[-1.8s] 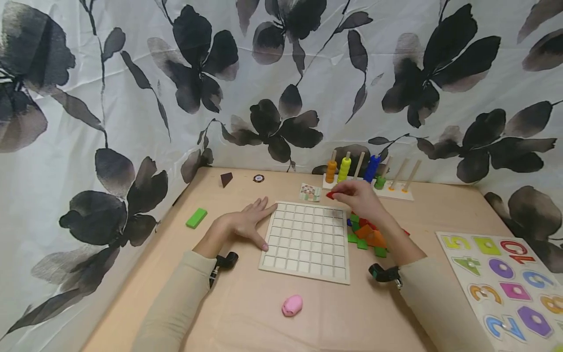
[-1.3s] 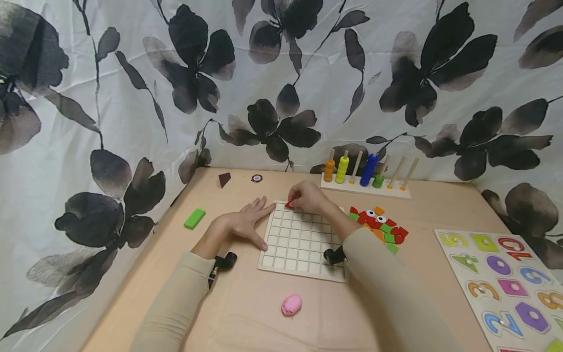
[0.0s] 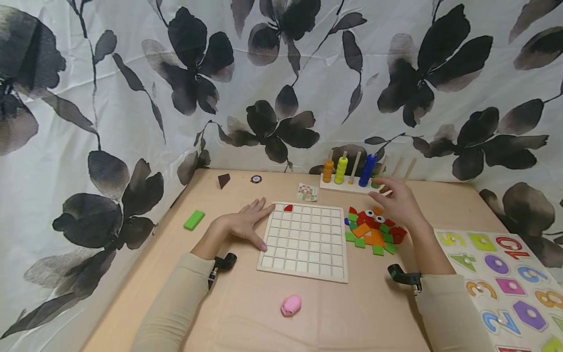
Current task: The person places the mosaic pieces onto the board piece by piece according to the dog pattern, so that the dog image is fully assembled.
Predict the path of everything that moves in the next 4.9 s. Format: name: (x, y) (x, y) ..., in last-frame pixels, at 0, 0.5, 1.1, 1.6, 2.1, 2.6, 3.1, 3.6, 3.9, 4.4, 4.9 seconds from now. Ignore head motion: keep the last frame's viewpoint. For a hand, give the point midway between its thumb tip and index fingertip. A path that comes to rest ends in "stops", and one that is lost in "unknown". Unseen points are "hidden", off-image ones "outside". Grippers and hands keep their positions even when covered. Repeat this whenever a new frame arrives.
orange square tile: (377, 211) (376, 210) (363, 196) (311, 197) (298, 206) stops
red quarter-circle tile: (353, 210) (353, 210) (353, 210) (353, 210) (353, 210) (353, 210) (353, 210) (353, 210) (353, 209) (351, 206) (311, 203)
right hand: (369, 187) (375, 207) (363, 194) (311, 198) (297, 207) (296, 209) (315, 195) (349, 201) (349, 209) (347, 205) (310, 201)

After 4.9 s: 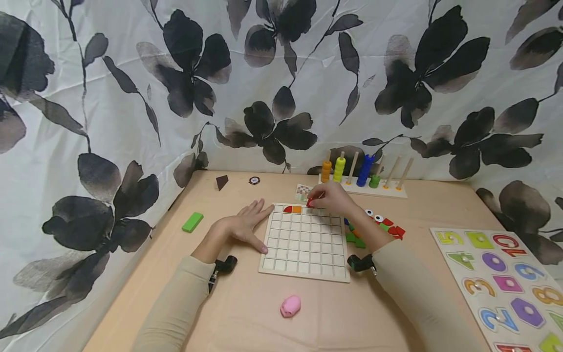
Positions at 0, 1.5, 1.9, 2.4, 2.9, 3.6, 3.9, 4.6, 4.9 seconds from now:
red quarter-circle tile: (388, 222) (388, 222) (388, 222) (386, 221) (361, 197) (281, 210) (278, 213) stops
right hand: (308, 201) (332, 191) (376, 206) (386, 221) (357, 197) (280, 209) (277, 213) (289, 205) (331, 195)

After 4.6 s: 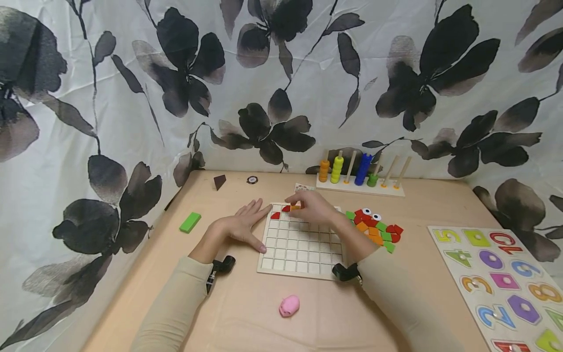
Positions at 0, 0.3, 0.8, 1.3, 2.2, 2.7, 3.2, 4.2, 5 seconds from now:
white eye tile: (376, 217) (376, 217) (376, 217) (376, 216) (296, 214) (284, 217) stops
right hand: (286, 209) (329, 199) (373, 212) (373, 215) (294, 212) (281, 217) (284, 214) (369, 216) (373, 224)

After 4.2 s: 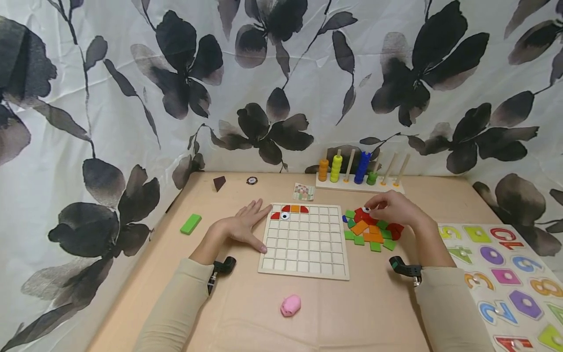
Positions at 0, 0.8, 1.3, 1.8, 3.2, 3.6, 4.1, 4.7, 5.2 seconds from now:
red triangle tile: (373, 221) (373, 221) (373, 220) (369, 215) (295, 217) stops
white eye tile: (367, 209) (367, 209) (367, 209) (367, 209) (367, 209) (368, 207) (369, 204) (355, 194) (305, 214)
right hand: (369, 211) (373, 219) (373, 221) (367, 218) (293, 218) (321, 200) (368, 200) (351, 194) (301, 212)

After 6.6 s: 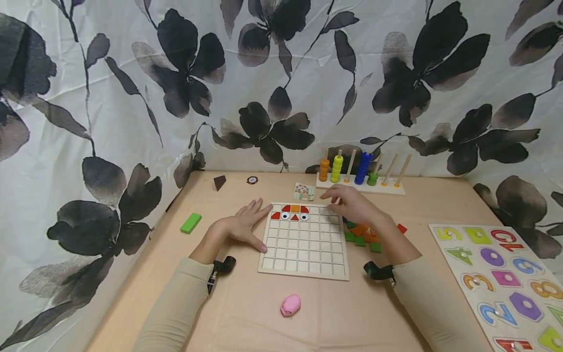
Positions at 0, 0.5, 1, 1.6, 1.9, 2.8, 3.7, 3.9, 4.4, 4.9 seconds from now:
red quarter-circle tile: (368, 214) (368, 214) (367, 213) (346, 200) (322, 208) (314, 218) stops
right hand: (323, 204) (366, 206) (367, 213) (343, 199) (321, 206) (310, 217) (347, 207) (355, 209) (348, 214) (346, 214)

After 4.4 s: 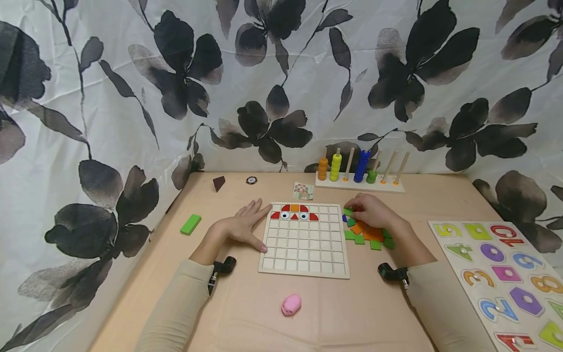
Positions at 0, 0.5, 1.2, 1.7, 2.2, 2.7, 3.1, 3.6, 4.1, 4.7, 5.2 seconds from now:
green square tile: (347, 211) (347, 211) (285, 218) (271, 225) stops
red mosaic tile: (357, 212) (357, 212) (357, 212) (357, 212) (357, 212) (357, 212) (357, 212) (358, 212) (359, 211) (364, 210) (320, 204)
right hand: (347, 212) (346, 212) (285, 216) (269, 223) (271, 225) (271, 225) (300, 212) (351, 209) (359, 212) (363, 213) (318, 205)

